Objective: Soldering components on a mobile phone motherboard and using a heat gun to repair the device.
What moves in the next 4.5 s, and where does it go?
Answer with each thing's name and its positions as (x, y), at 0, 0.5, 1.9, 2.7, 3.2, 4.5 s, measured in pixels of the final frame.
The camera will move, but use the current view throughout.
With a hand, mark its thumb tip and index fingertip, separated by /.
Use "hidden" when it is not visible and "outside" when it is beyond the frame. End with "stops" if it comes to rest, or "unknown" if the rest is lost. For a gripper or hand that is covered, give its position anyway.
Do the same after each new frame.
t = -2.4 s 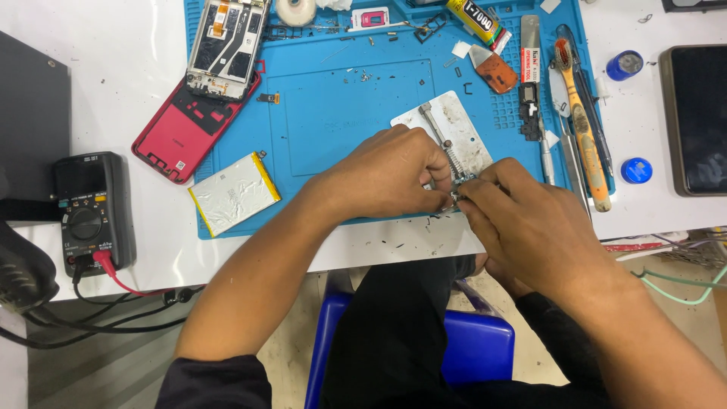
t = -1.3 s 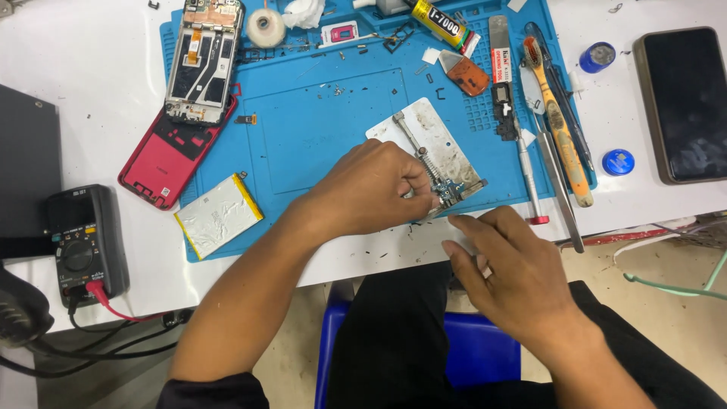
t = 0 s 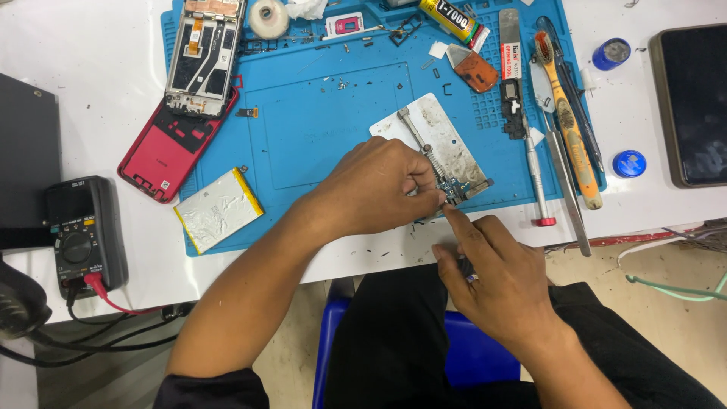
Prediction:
left hand: (439, 196)/(419, 212) (437, 194)/(422, 210) (430, 194)/(415, 212) (431, 192)/(405, 213) (427, 189)/(392, 205) (422, 166)/(394, 193)
right hand: (439, 246)/(446, 210) (440, 249)/(447, 212) (439, 246)/(444, 208) (438, 244)/(442, 209) (439, 245)/(446, 209) (448, 257)/(449, 228)

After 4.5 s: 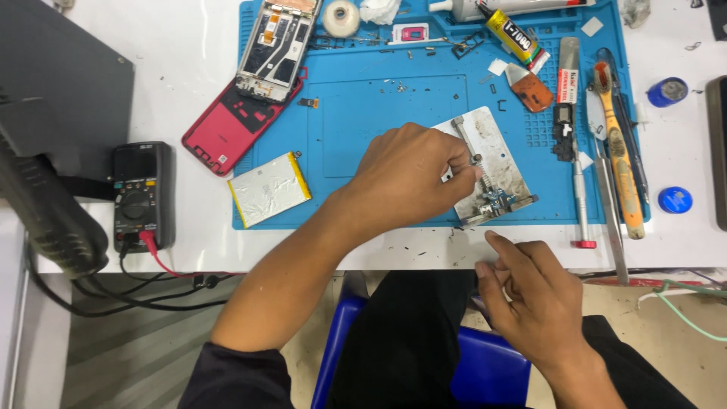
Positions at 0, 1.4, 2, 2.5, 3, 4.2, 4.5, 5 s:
black heat gun: (34, 195) (34, 195) (172, 218) (403, 64) hidden (494, 108) (494, 107) (495, 101)
long metal tweezers: (611, 220) (620, 208) (653, 229) (662, 220) (682, 182) (605, 242) stops
left hand: (476, 173)/(446, 194) outside outside/(44, 190) (278, 0)/(437, 11) unknown
right hand: (485, 265)/(490, 237) (632, 252)/(647, 231) (672, 255)/(676, 258) (681, 216)/(687, 228) (636, 183)/(649, 185) (561, 228)/(574, 231) (562, 229)/(577, 229) (563, 231)/(581, 230)

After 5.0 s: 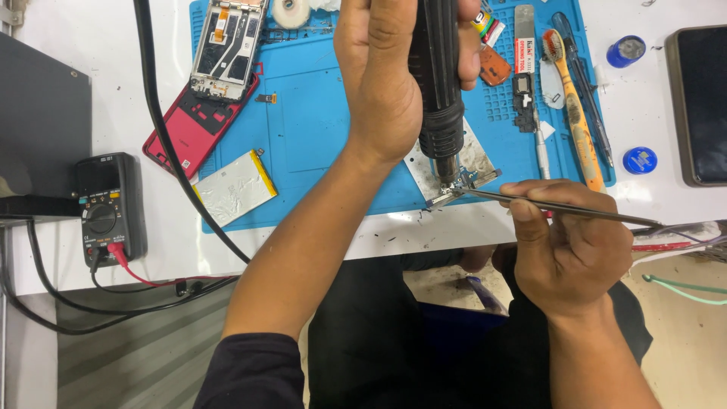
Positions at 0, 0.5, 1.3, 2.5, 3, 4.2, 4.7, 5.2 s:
black heat gun: (436, 75) (434, 63) (434, 59) (440, 55) (440, 57) stops

